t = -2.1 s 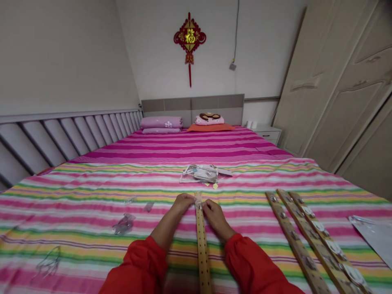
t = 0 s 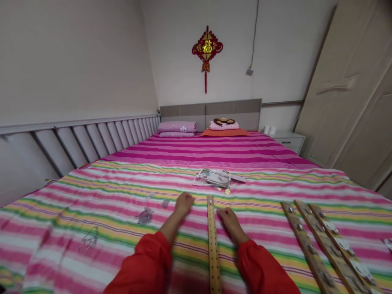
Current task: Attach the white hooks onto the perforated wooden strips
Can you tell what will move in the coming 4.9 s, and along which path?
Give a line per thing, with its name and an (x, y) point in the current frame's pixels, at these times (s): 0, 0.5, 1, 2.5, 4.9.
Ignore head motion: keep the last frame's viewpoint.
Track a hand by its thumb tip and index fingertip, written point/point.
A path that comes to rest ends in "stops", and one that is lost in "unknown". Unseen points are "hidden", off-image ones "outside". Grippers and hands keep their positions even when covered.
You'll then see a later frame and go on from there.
clear adhesive hook: (165, 203) (166, 202) (185, 203) (215, 216) (211, 215)
left hand: (192, 198)/(191, 199) (163, 204)/(164, 206) (181, 207)/(178, 212) (202, 211)/(204, 209) (196, 215)/(198, 210)
right hand: (217, 207)/(223, 214) (220, 212)/(224, 220) (218, 217)/(221, 227) (217, 217)/(219, 219) (220, 232)/(224, 238)

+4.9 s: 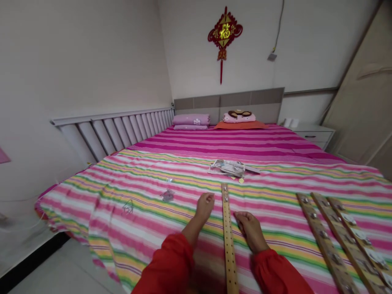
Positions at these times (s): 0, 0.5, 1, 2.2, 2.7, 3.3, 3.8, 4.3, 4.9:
clear adhesive hook: (170, 180) (170, 180) (170, 178) (223, 242) (221, 231) (235, 264) (241, 241) (237, 247) (239, 257)
left hand: (212, 197)/(214, 193) (164, 176)/(164, 177) (168, 177)/(169, 179) (218, 235)/(216, 234) (219, 235)/(216, 230) (225, 258)/(224, 254) (229, 252)/(225, 250) (239, 262)/(234, 263) (224, 257)/(225, 259)
right hand: (235, 211)/(238, 216) (234, 210)/(236, 214) (234, 210)/(236, 214) (245, 242)/(238, 241) (245, 251)/(240, 265) (247, 274)/(253, 286) (249, 247)/(249, 257) (244, 255)/(241, 259) (246, 250)/(245, 253)

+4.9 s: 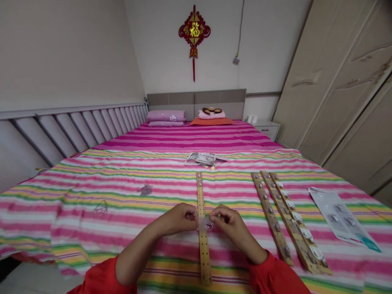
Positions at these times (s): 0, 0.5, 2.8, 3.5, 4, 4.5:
clear adhesive hook: (206, 223) (203, 206) (200, 193) stops
left hand: (195, 225)/(195, 227) (198, 196)/(196, 199) (198, 190)/(194, 193) (186, 190)/(186, 196) (142, 197)/(141, 194) (141, 190)/(141, 190)
right hand: (211, 216)/(211, 219) (207, 208)/(209, 211) unknown

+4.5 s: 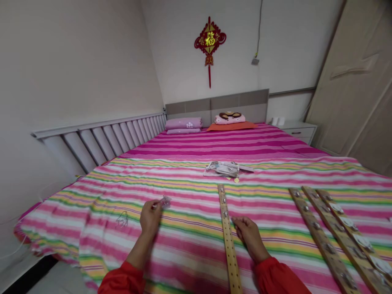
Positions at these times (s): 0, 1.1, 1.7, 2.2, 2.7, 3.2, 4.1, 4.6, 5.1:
clear adhesive hook: (160, 203) (212, 234) (234, 256) (235, 250) (227, 232) (227, 229) (227, 230) stops
left hand: (160, 203)/(160, 202) (213, 237)/(216, 237) (235, 264)/(233, 257) (224, 246)/(221, 243) (226, 231)/(222, 231) (223, 228)/(222, 226) (225, 229)/(225, 223) (229, 237)/(226, 224) (162, 209)/(162, 211)
right hand: (233, 215)/(238, 225) (232, 253)/(236, 252) (243, 258)/(243, 261) (240, 239)/(245, 249) (231, 225)/(236, 231) (231, 224)/(234, 228) (230, 227)/(233, 228) (232, 236)/(233, 228) (235, 234)/(235, 231)

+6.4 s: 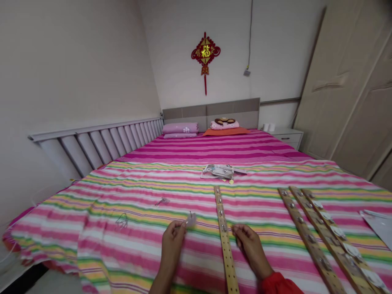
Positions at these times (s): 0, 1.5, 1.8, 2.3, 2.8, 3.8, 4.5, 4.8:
clear adhesive hook: (190, 220) (213, 267) (226, 279) (230, 269) (228, 249) (227, 246) (228, 249) (228, 250)
left hand: (185, 223)/(184, 227) (212, 258)/(215, 259) (219, 274)/(221, 279) (223, 260)/(219, 267) (224, 244)/(220, 245) (220, 241)/(219, 242) (219, 241)/(219, 243) (195, 245)/(194, 243)
right hand: (233, 225)/(232, 229) (230, 274)/(231, 280) (232, 272)/(233, 275) (235, 257)/(238, 268) (232, 241)/(237, 249) (230, 240)/(235, 245) (232, 252)/(236, 245) (234, 248)/(238, 248)

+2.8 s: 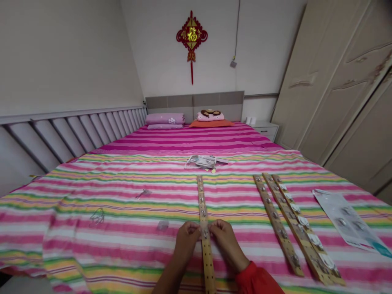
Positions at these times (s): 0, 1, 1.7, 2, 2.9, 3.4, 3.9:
clear adhesive hook: (163, 225) (163, 225) (163, 225) (163, 225) (175, 238) (205, 257) (207, 250)
left hand: (202, 228)/(199, 230) (199, 225)/(198, 226) (199, 226)/(198, 227) (175, 232)/(175, 230) (171, 234)/(171, 236) (201, 254)/(197, 256) (201, 247)/(200, 248)
right hand: (210, 225)/(214, 231) (209, 223)/(213, 228) (210, 234)/(213, 228) (211, 230)/(215, 229) (214, 228)/(217, 234) (211, 258)/(214, 268) (212, 251)/(217, 258)

